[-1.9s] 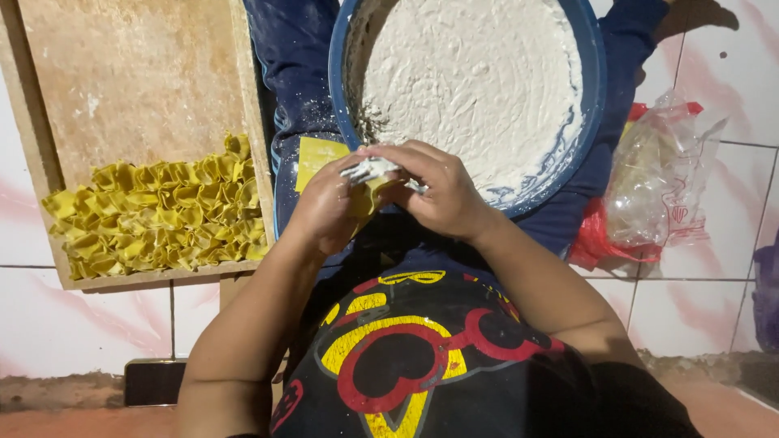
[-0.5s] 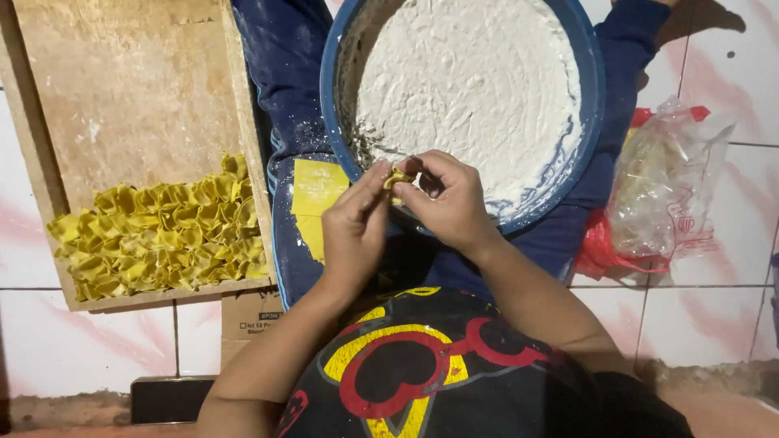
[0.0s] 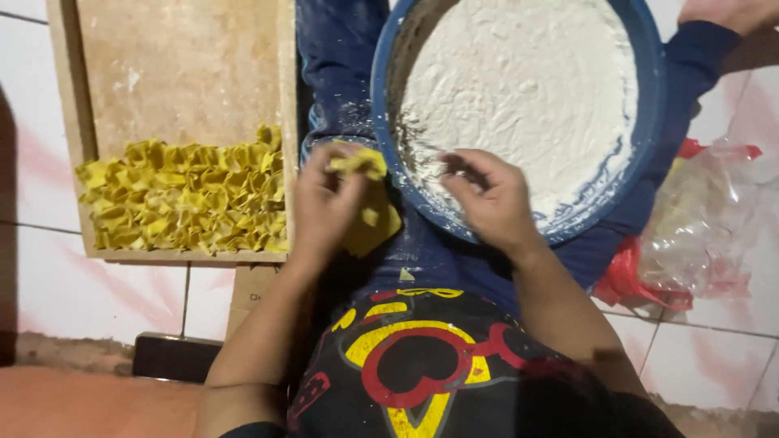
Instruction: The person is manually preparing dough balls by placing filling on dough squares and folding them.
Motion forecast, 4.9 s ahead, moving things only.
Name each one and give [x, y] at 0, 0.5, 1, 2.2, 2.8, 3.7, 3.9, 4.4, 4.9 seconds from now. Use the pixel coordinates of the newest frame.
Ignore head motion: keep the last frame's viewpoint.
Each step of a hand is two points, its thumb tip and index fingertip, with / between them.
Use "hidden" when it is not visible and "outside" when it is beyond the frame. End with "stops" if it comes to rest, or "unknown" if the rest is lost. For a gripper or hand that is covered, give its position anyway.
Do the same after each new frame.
metal fork: [448, 161] [472, 159] [456, 165] [420, 183] [418, 197] [423, 204] [455, 166] [444, 164] [423, 175]
yellow dough wrapper: [359, 163] [252, 131] [259, 140] stops
yellow dough wrapper: [358, 170] [358, 170] [359, 167] [391, 177] [402, 181] [411, 185] [419, 191] [432, 178] [388, 189]
left hand: [366, 172]/[362, 157] [250, 137]/[240, 141] [367, 202]/[373, 192] [347, 158]/[372, 154] [390, 149]/[413, 177] [412, 193]/[413, 180] [406, 189]/[410, 179] [422, 187]/[423, 175] [399, 195]/[396, 176]
right hand: [445, 179]/[441, 156] [471, 181]/[469, 173] [477, 180]/[467, 173] [430, 193]/[427, 180] [427, 180]/[419, 182] [432, 190]/[417, 188] [459, 184]/[447, 176] [418, 199]/[436, 171] [428, 190]/[418, 176]

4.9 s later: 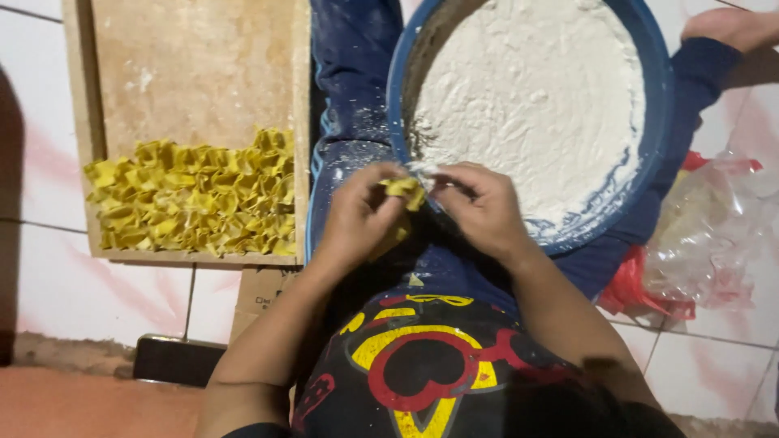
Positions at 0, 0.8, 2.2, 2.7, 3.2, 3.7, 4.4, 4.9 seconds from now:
metal fork: [436, 178] [490, 167] [472, 202] [447, 196] [433, 194] [485, 169] [456, 189] [463, 220]
yellow dough wrapper: [403, 190] [247, 134] hidden hidden hidden hidden hidden hidden
yellow dough wrapper: hidden [376, 213] [376, 212] [366, 203] [401, 194] [347, 173] [396, 195] [407, 193]
left hand: [410, 197]/[408, 178] [251, 143]/[236, 127] [367, 214]/[368, 217] [359, 190]/[360, 199] [363, 171]/[389, 172] [317, 161]/[342, 152] [374, 156]/[403, 180] [382, 150]/[407, 167]
right hand: [439, 193]/[431, 178] [505, 186]/[499, 175] [488, 203]/[474, 206] [456, 205]/[449, 197] [446, 204]/[441, 193] [497, 176]/[497, 175] [477, 194]/[469, 184] [445, 214]/[447, 191]

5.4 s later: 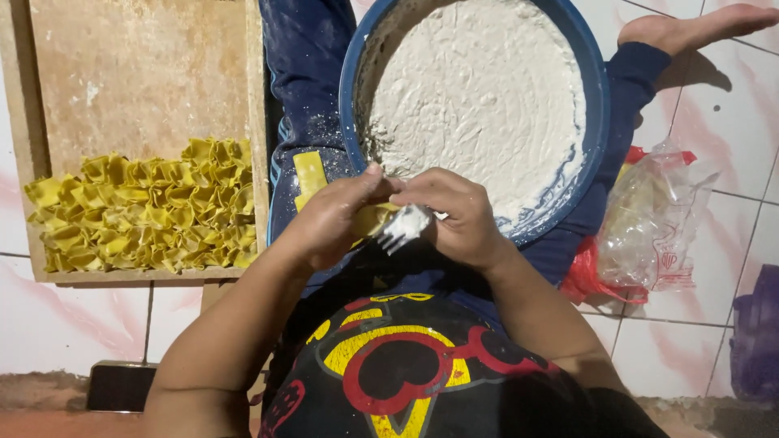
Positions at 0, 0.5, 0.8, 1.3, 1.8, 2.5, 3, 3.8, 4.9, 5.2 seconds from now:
metal fork: [411, 224] [428, 222] [419, 207] [420, 172] [394, 192] [454, 173] [435, 182] [429, 187] [403, 199] [420, 191]
yellow dough wrapper: [375, 218] [390, 213] [386, 205] [399, 197] [386, 212] [185, 144] hidden hidden hidden hidden
narrow yellow dough strip: [309, 172] [309, 172] [309, 172] [309, 172] [309, 172] [309, 172] [325, 166] hidden hidden hidden
yellow dough wrapper: hidden hidden hidden hidden hidden [343, 222] [343, 222] [331, 183] [374, 213] [376, 201]
left hand: [379, 165]/[414, 194] [386, 216]/[391, 202] [390, 210]/[393, 189] [399, 206]/[395, 185] [388, 209]/[388, 193] [189, 147]/[177, 149] [322, 197]/[320, 191] [310, 172]/[311, 171] [372, 169]/[397, 172] [371, 203]/[387, 189]
right hand: [392, 207]/[389, 196] [398, 219]/[401, 208] [402, 203]/[403, 188] [404, 216]/[410, 191] [400, 196]/[390, 193] [459, 190]/[456, 178] [454, 191]/[447, 193] [446, 202]/[436, 193] [399, 194]/[397, 188] [403, 193]/[404, 192]

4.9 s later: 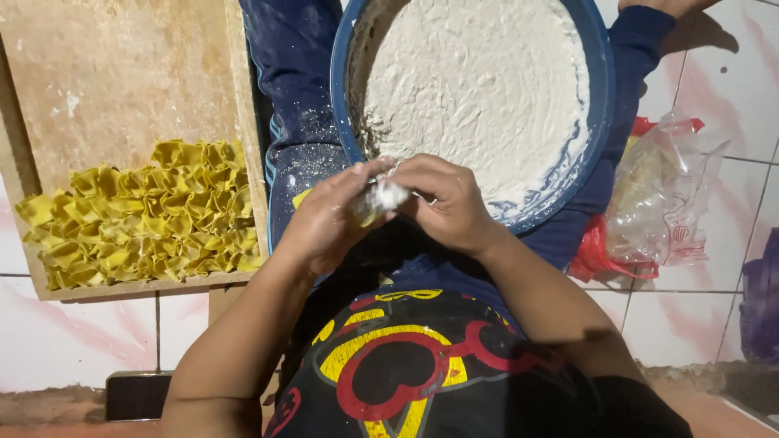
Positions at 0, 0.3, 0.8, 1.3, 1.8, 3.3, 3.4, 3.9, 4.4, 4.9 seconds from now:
metal fork: [394, 195] [411, 185] [399, 192] [410, 168] [400, 186] [446, 185] [442, 185] [456, 157] [388, 154] [399, 159]
yellow dough wrapper: [368, 209] [369, 196] [378, 206] [389, 188] [371, 198] hidden hidden hidden hidden hidden
yellow dough wrapper: hidden hidden hidden hidden hidden [332, 203] [332, 203] [329, 207] [365, 187] [314, 159]
yellow dough wrapper: hidden hidden hidden hidden hidden hidden hidden hidden [374, 196] [343, 191]
left hand: [360, 165]/[388, 166] [363, 200]/[379, 184] [378, 203]/[376, 178] [391, 197]/[384, 179] [373, 209]/[371, 186] [359, 231]/[355, 221] [357, 232]/[356, 224] [319, 207]/[320, 215] [367, 187]/[366, 193] [287, 156]/[296, 151]
right hand: [390, 190]/[386, 184] [394, 188]/[395, 187] [411, 193]/[396, 185] [392, 204]/[401, 186] [401, 201]/[393, 193] [458, 190]/[451, 198] [457, 190]/[449, 197] [473, 175]/[467, 165] [370, 194]/[391, 165] [406, 179]/[404, 167]

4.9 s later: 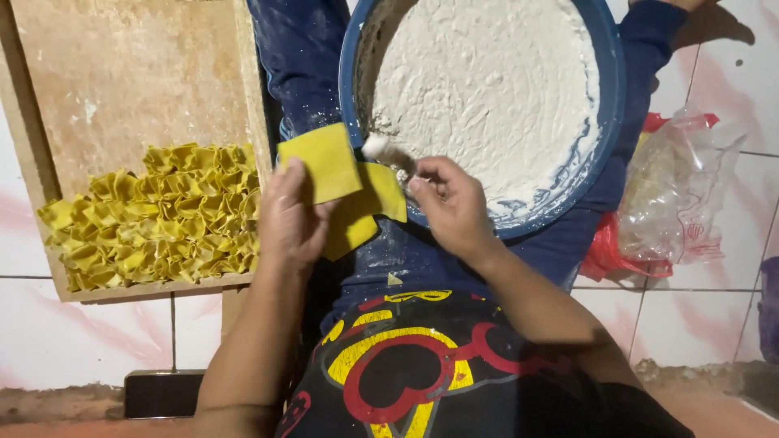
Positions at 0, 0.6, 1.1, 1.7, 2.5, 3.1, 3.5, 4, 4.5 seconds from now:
metal fork: [404, 163] [432, 182] [412, 201] [414, 218] [432, 171] [443, 166] [457, 159] [469, 160] [467, 168]
yellow dough wrapper: [320, 163] [348, 164] [379, 196] [393, 194] [416, 182] [295, 178] [122, 161] [148, 160] hidden
yellow dough wrapper: [382, 191] [382, 191] [382, 191] [382, 191] [382, 191] [382, 191] [382, 191] [382, 191] [353, 181]
left hand: [293, 160]/[302, 155] [311, 163]/[330, 152] [370, 166]/[397, 166] [400, 199]/[397, 179] [404, 201]/[411, 172] [307, 184]/[300, 170] [123, 171]/[112, 175] [139, 175]/[137, 173] [398, 227]/[394, 197]
right hand: [412, 183]/[409, 171] [435, 180]/[427, 161] [390, 201]/[377, 163] [391, 210]/[394, 198] [410, 194]/[417, 179] [437, 178]/[433, 169] [447, 170]/[441, 172] [476, 175]/[469, 156] [478, 179]/[480, 177]

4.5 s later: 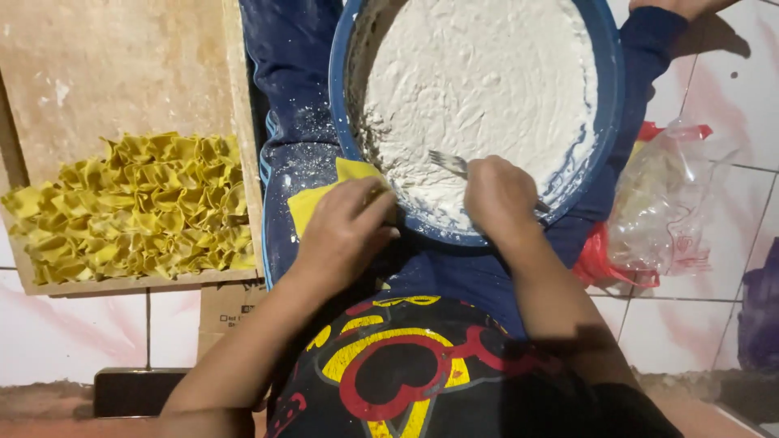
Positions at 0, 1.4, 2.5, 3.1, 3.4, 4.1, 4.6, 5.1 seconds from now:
metal fork: [465, 168] [448, 190] [421, 217] [446, 172] [425, 186] [480, 156] [495, 160] [455, 160]
yellow dough wrapper: [359, 175] [362, 170] [394, 198] [407, 195] [412, 201] [100, 137] hidden hidden
left hand: [397, 225]/[394, 194] [322, 144]/[348, 147] [402, 206]/[401, 189] [402, 198]/[397, 180] [402, 203]/[412, 178] [108, 142]/[97, 148] [98, 159]/[100, 160] [364, 234]/[362, 229]
right hand: [475, 179]/[476, 177] [436, 195]/[439, 163] [400, 207]/[404, 199] [425, 188]/[422, 188] [407, 195]/[414, 185] [467, 169]/[456, 167] [487, 176]/[482, 159] [467, 165]/[468, 170]

